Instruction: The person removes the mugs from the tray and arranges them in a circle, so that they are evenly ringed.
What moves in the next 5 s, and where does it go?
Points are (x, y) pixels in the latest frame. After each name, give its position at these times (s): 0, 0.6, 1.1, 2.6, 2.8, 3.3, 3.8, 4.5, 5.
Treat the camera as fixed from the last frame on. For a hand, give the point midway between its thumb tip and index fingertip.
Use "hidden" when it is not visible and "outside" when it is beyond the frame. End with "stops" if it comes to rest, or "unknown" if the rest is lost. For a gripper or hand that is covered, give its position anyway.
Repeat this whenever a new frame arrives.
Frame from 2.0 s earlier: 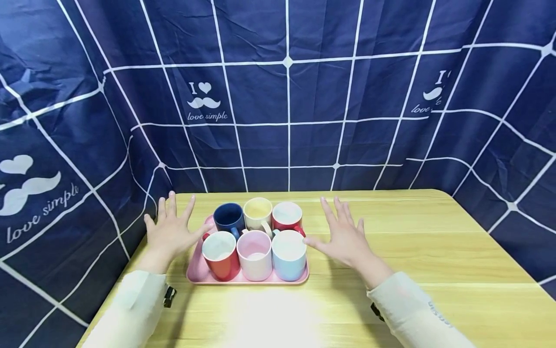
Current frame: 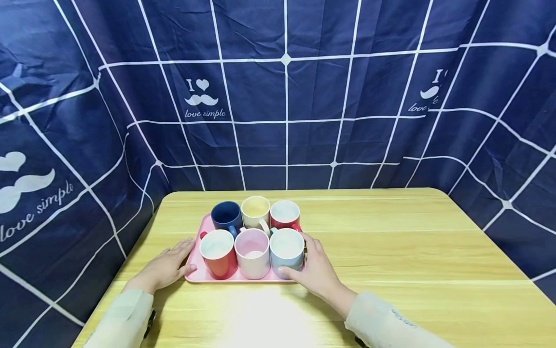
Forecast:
light blue mug: (287, 253) (287, 252) (288, 252) (338, 211) (346, 211) (354, 208) stops
right hand: (297, 253) (295, 251) (296, 250) (351, 206) (358, 206) (367, 202) stops

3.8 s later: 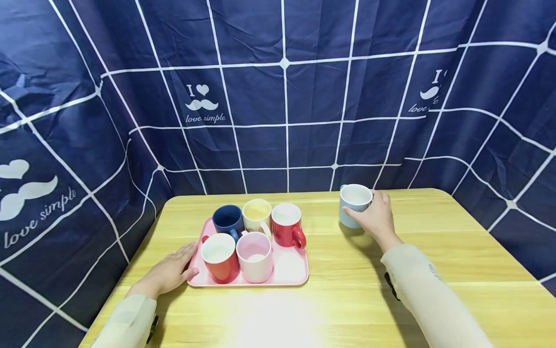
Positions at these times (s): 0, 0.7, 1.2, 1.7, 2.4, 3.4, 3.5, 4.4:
right hand: (367, 200) (365, 203) (366, 204) (367, 204) (375, 185) (332, 190) (327, 193) (277, 234)

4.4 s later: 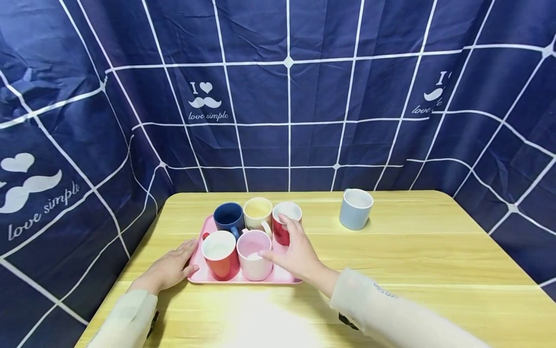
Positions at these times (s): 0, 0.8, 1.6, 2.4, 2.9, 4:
pink mug: (255, 255) (255, 255) (255, 255) (268, 221) (301, 200) (377, 193)
right hand: (277, 234) (260, 251) (259, 250) (275, 214) (310, 191) (389, 184)

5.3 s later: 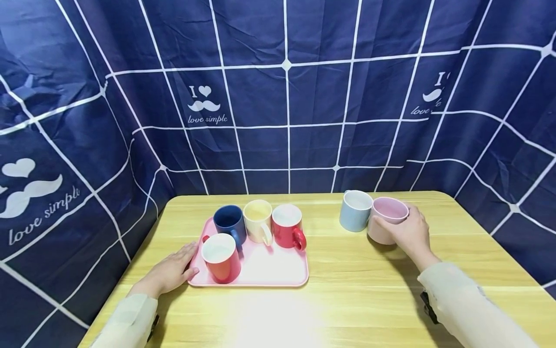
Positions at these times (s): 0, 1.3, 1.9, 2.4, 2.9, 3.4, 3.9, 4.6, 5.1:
right hand: (400, 212) (396, 220) (397, 217) (410, 191) (384, 168) (331, 173) (286, 190) (247, 220) (233, 243)

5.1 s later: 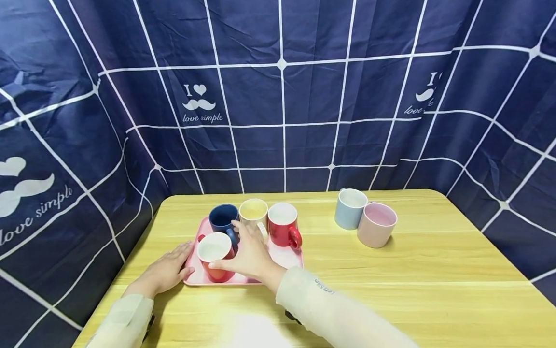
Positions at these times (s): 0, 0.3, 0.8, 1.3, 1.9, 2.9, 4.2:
red mug with white interior: (216, 257) (216, 257) (215, 257) (216, 256) (215, 248) (270, 189) (324, 209)
right hand: (229, 242) (225, 248) (221, 252) (221, 254) (219, 243) (277, 179) (332, 202)

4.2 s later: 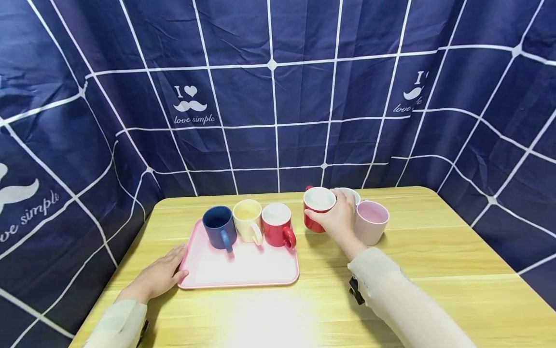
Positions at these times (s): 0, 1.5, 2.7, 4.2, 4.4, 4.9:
red mug with white interior: (319, 209) (328, 223) stops
right hand: (327, 202) (337, 216) (337, 210) (294, 238) stops

